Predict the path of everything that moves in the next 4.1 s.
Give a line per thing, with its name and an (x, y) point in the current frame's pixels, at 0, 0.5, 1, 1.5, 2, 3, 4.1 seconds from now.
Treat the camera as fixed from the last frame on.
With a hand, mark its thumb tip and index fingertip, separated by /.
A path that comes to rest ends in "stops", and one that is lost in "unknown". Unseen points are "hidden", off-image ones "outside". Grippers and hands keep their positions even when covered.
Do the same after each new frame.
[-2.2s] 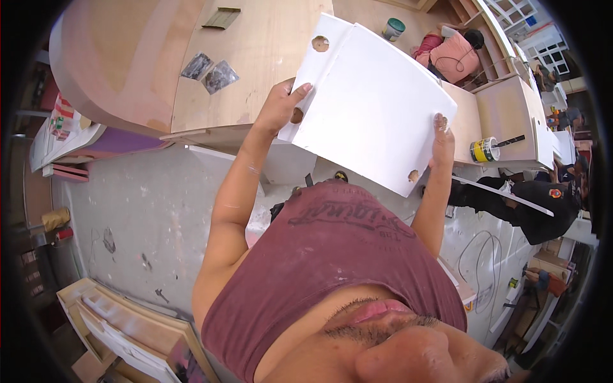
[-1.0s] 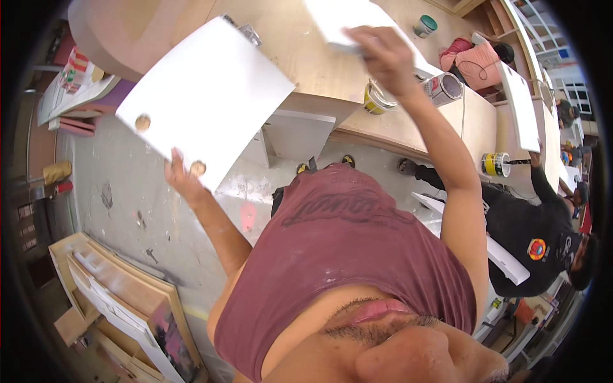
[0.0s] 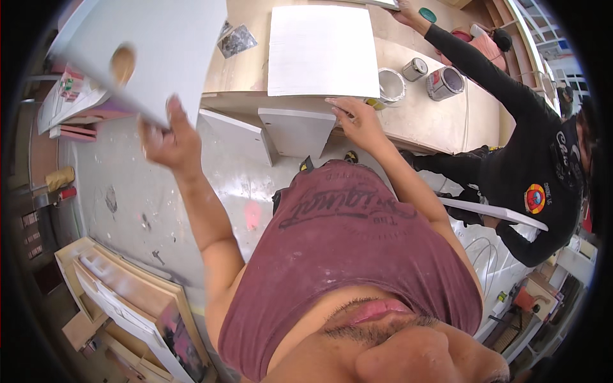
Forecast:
white cabinet door panel with hinge holes: (322, 52) (322, 52) (322, 52) (320, 57) (315, 62) stops
white cabinet door panel with hinge holes: (148, 48) outside outside outside stops
putty-stained metal scraper blade: (225, 31) (225, 31) (225, 31) (225, 31) (225, 31) (220, 30) (237, 208)
left hand: (173, 96)/(158, 96) outside outside (234, 18)/(233, 15) (245, 49)/(224, 36) (228, 40)/(209, 32) (240, 218)/(243, 212)
right hand: (337, 110)/(330, 100) (378, 127)/(373, 118) (398, 117)/(395, 111) (363, 70)/(364, 60) (360, 91)/(367, 76) (391, 115)/(398, 106) (246, 44)/(245, 29)

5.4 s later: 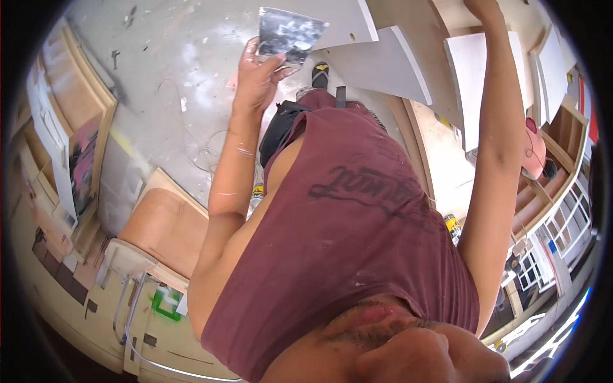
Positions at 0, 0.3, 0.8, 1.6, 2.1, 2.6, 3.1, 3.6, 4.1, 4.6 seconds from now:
putty-stained metal scraper blade: (289, 36) (284, 49) (343, 58) (436, 192) (439, 177) (446, 187) (459, 201) (456, 211) (446, 219) (437, 212)
putty-stained metal scraper blade: hidden hidden (444, 60) (417, 206) (414, 194) (420, 200) (421, 212) (415, 214) (422, 224) (422, 227)
left hand: (280, 56)/(270, 37) (284, 67)/(274, 45) (328, 64)/(328, 43) (419, 190)/(420, 184) (422, 175)/(425, 170) (429, 182)/(431, 175) (444, 197)/(446, 191) (444, 203)/(444, 196) (431, 216)/(425, 205) (415, 209)/(414, 195)
right hand: outside outside (459, 38)/(451, 24) (425, 212)/(425, 201) (422, 201)/(425, 190) (427, 206)/(437, 198) (428, 217)/(437, 210) (423, 222)/(431, 214) (425, 228)/(431, 219) (425, 229)/(429, 222)

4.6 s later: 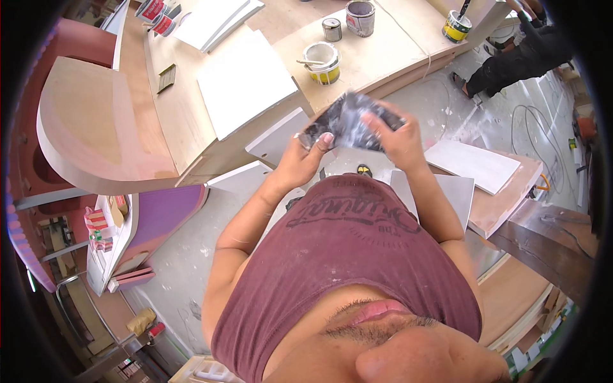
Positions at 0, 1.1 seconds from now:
left hand: (338, 143)/(337, 138) (339, 128)/(338, 108)
right hand: (360, 124)/(358, 115) (373, 114)/(370, 105)

